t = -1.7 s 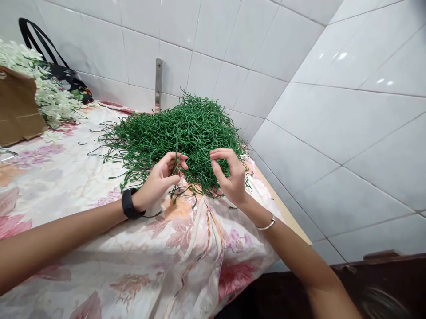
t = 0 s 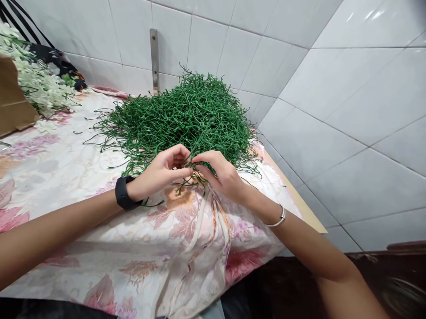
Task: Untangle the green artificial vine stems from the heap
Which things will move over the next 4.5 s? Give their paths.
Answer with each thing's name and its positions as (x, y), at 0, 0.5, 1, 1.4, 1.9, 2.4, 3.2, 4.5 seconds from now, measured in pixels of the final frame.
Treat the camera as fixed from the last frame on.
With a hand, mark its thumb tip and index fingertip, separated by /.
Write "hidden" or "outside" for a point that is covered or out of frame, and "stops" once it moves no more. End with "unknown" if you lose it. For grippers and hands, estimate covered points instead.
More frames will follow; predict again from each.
small green vine sprig: (189, 167) (194, 166) (193, 165) (198, 163) (198, 161) (185, 159) (191, 145) (197, 158)
left hand: (195, 171)/(192, 161) (197, 166)/(193, 172) (195, 167)/(188, 177) (200, 168)/(195, 180) (204, 169)/(199, 182) (195, 159)/(194, 172) (187, 161)/(190, 135) (197, 167)/(194, 136)
right hand: (200, 168)/(194, 162) (204, 165)/(199, 165) (199, 164)/(194, 157) (206, 150)/(209, 146) (209, 138)/(221, 153) (236, 116)/(233, 129) (212, 138)/(211, 137) (208, 159)/(199, 156)

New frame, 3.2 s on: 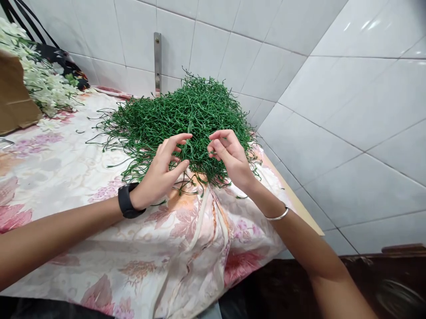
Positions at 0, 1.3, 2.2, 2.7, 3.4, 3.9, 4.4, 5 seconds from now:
small green vine sprig: (193, 146) (199, 160) (203, 162) (206, 162) (210, 167) (202, 171) (201, 171) (199, 168)
left hand: (189, 162)/(193, 137) (200, 169)/(197, 138) (195, 169)/(194, 171) (195, 171)/(196, 172) (196, 180)/(208, 170) (198, 179)/(203, 173) (196, 177)/(201, 176) (194, 172)/(197, 173)
right hand: (215, 140)/(213, 139) (210, 161)/(201, 157) (213, 168)/(217, 152) (217, 171)/(215, 160) (209, 173)/(209, 171) (206, 174)/(205, 174) (206, 174)/(204, 174) (205, 173)/(206, 169)

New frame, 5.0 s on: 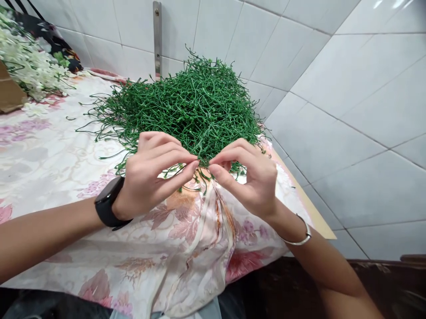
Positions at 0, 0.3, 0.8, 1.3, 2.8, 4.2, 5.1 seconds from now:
left hand: (197, 169)/(200, 169) (197, 171)/(206, 169) (198, 174)/(203, 173) (197, 173)/(209, 173) (197, 176)/(209, 175) (203, 170)/(204, 175) (202, 170)/(205, 169)
right hand: (210, 170)/(211, 165) (206, 169)/(204, 166) (213, 177)/(209, 177) (223, 153)/(214, 166) (214, 163)/(218, 178) (210, 170)/(209, 174) (215, 163)/(211, 167)

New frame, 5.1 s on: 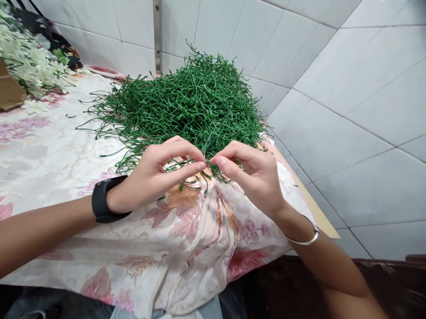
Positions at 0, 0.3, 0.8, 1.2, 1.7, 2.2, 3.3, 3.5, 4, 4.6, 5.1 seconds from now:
left hand: (204, 168)/(207, 167) (206, 172)/(208, 171) (203, 171)/(207, 170) (203, 171)/(207, 170) (201, 159)/(202, 163) (200, 153)/(206, 157) (167, 123)/(168, 127) (161, 130)/(160, 133) (146, 116)/(145, 121) (169, 93)/(163, 42) (140, 45)/outside
right hand: (217, 160)/(213, 165) (213, 168)/(212, 168) (212, 170)/(211, 169) (212, 167)/(212, 170) (223, 159)/(224, 164) (257, 177)/(263, 179) (222, 74)/(221, 57) (208, 144)/(203, 139) (216, 49)/(214, 60) outside unknown

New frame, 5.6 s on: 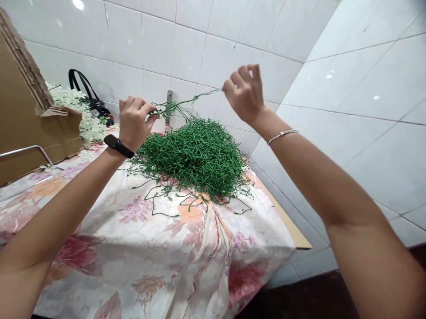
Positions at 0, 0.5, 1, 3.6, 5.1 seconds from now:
long branched green vine stem: (177, 105) (182, 118) (186, 139) hidden (189, 189)
left hand: (159, 115)/(160, 111) (164, 117)/(161, 106) (156, 140)/(157, 138) unknown
right hand: (219, 92)/(214, 102) (236, 106)/(231, 104) (245, 127)/(236, 117) (209, 173)/(210, 154) (202, 184)/(204, 177)

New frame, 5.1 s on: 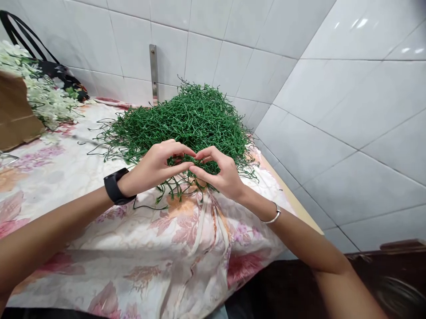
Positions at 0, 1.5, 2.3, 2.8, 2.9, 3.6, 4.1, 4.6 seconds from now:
left hand: (195, 164)/(197, 158) (195, 169)/(195, 161) (190, 170)/(190, 170) (186, 175)/(187, 175) (185, 175)/(186, 176) (196, 173)/(193, 168) (196, 174)/(195, 172) (196, 173)/(195, 172)
right hand: (194, 168)/(196, 159) (204, 165)/(196, 161) (199, 172)/(193, 170) (196, 176)/(190, 174) (196, 176)/(190, 175) (202, 166)/(195, 168) (201, 168)/(194, 166) (200, 170)/(192, 154)

